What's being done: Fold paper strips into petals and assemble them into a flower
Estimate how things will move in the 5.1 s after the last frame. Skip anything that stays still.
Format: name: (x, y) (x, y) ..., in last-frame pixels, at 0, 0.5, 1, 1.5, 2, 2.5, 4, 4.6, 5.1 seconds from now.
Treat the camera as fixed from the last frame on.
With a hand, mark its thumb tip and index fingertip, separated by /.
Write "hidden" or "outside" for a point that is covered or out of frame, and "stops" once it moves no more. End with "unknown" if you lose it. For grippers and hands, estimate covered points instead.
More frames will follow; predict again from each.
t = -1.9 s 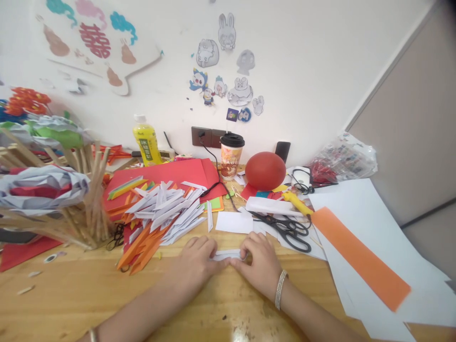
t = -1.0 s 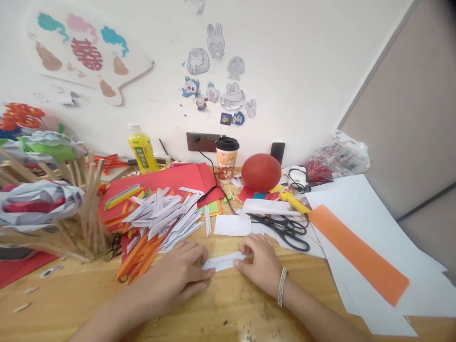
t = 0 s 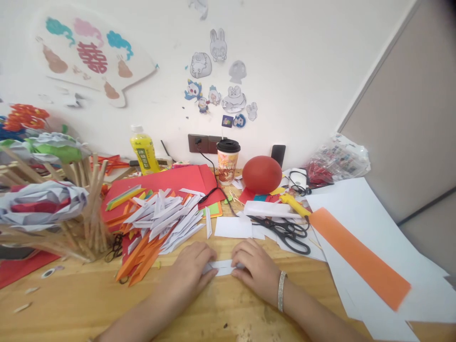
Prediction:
white paper strip: (224, 268) (228, 274) (229, 277) (226, 280) (229, 276) (226, 272) (224, 276) (223, 275) (228, 268)
left hand: (213, 267)/(215, 266) (222, 273)/(213, 291) (226, 271)/(212, 298) (227, 272)/(214, 298) (221, 270)/(211, 294) (221, 276)/(217, 292) (225, 277)/(223, 285) (222, 277)/(210, 292) (220, 266)/(213, 288)
right hand: (233, 270)/(234, 271) (228, 273)/(232, 278) (226, 272)/(228, 281) (227, 272)/(230, 283) (238, 267)/(225, 273) (236, 272)/(228, 273) (235, 272)/(222, 279) (229, 272)/(228, 282) (239, 260)/(242, 270)

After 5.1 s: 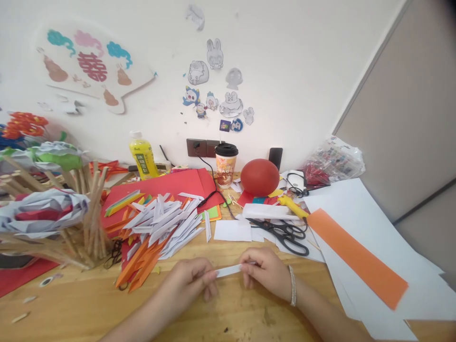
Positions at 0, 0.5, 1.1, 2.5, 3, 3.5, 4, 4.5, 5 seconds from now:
white paper strip: (228, 271) (228, 273) (154, 226) hidden hidden hidden hidden hidden hidden
white paper strip: (233, 231) (233, 231) (231, 232) (224, 263) (231, 270) stops
left hand: (220, 270)/(213, 291) (204, 253)/(202, 263) (158, 235)/(157, 225) (236, 301)/(240, 293) (233, 311)/(247, 290) (235, 328)/(244, 291) (231, 328)/(243, 292) (210, 318)/(235, 289) (219, 281)/(229, 273)
right hand: (238, 263)/(242, 273) (247, 259)/(249, 267) (247, 252)/(237, 235) (236, 267)/(231, 272) (237, 270)/(232, 268) (240, 268)/(235, 270) (240, 267)/(236, 269) (248, 275)/(241, 263) (243, 273)/(245, 263)

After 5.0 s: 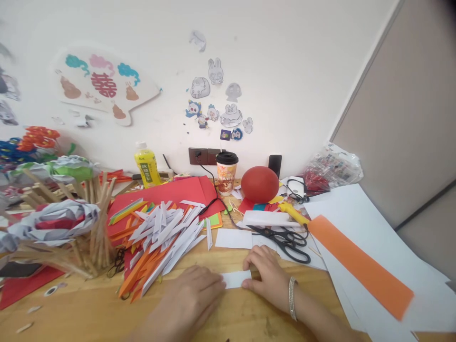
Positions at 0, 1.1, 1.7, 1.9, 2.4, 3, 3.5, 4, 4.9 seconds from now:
white paper strip: (234, 279) (231, 286) (228, 289) (227, 288) (230, 277) (230, 273) (225, 288) (230, 277) (229, 271)
left hand: (221, 290)/(230, 281) (222, 282)/(217, 304) (226, 299)/(216, 304) (224, 298)/(214, 307) (223, 289)/(214, 299) (217, 276)/(225, 268) (221, 282)/(226, 283) unknown
right hand: (244, 282)/(247, 272) (236, 279)/(237, 278) (236, 279)/(236, 278) (237, 285)/(235, 277) (249, 266)/(247, 265) (234, 290)/(233, 270) (231, 297)/(228, 301) (237, 296)/(240, 301) (234, 292)/(235, 290)

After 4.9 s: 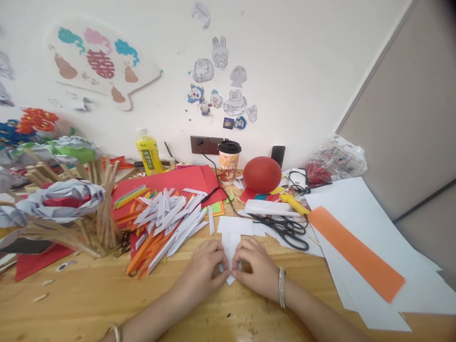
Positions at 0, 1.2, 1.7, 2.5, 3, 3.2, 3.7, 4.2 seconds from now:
white paper strip: (230, 255) (230, 255) (224, 248) (231, 268) (230, 268) (230, 269) (230, 263) (229, 263)
left hand: (227, 269)/(228, 272) (219, 256)/(221, 253) (209, 249)/(218, 247) (221, 282)/(230, 274) (222, 278)/(226, 288) (225, 283)/(228, 295) (223, 273)/(225, 282) (226, 273)/(222, 278)
right hand: (234, 274)/(235, 271) (230, 279)/(236, 261) (243, 255)/(234, 256) (242, 259)/(230, 266) (238, 288)/(237, 285) (238, 289)/(237, 285) (233, 278)/(237, 276) (235, 275)/(239, 273)

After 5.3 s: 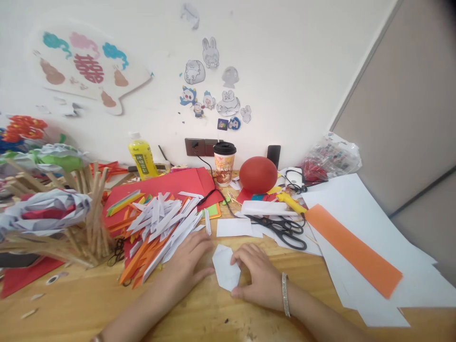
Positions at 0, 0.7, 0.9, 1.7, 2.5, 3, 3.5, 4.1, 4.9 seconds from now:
white paper strip: (226, 267) (228, 258) (228, 256) (230, 255) (228, 255) (220, 265) (226, 253) stops
left hand: (213, 266)/(214, 254) (217, 265)/(215, 272) (218, 260)/(216, 268) (224, 263)/(230, 263) (208, 267)/(216, 258) (216, 273)/(218, 249) (213, 263)/(218, 263) (214, 258)/(215, 266) (216, 253)/(215, 260)
right hand: (234, 294)/(234, 267) (239, 263)/(242, 268) (241, 263)/(241, 268) (241, 256)/(244, 260) (248, 256)/(239, 257) (239, 270)/(230, 263) (239, 262)/(236, 262) (241, 258)/(242, 263) (240, 256)/(243, 259)

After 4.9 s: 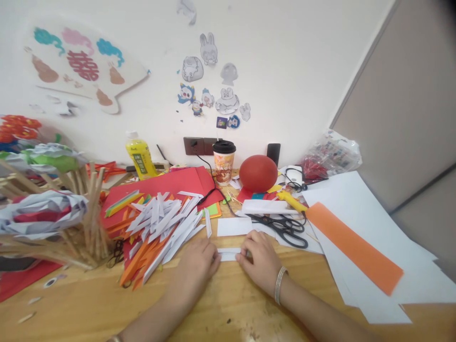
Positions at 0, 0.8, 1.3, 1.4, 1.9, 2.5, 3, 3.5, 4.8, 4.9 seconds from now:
white paper strip: (228, 255) (229, 254) (229, 258) (229, 260) (232, 259) (226, 260) (224, 266) hidden hidden hidden
white paper strip: (234, 226) (234, 226) (234, 226) (234, 226) (234, 226) (234, 226) (234, 226) (229, 245) (228, 263) (228, 263)
left hand: (217, 253)/(216, 260) (214, 267)/(228, 260) (222, 257)/(220, 267) (219, 255)/(217, 264) (225, 266)/(228, 256) (213, 262)/(215, 257) (213, 269)/(216, 274) (178, 232)/(181, 217) (225, 278)/(232, 276) (227, 282)/(236, 275)
right hand: (241, 255)/(244, 258) (239, 255)/(237, 258) (240, 255)/(240, 261) (241, 255)/(243, 259) (241, 255)/(244, 253) (244, 258)/(243, 257) (241, 259)/(241, 263) (243, 251)/(237, 243) (237, 269)/(236, 277) (238, 268)/(236, 276)

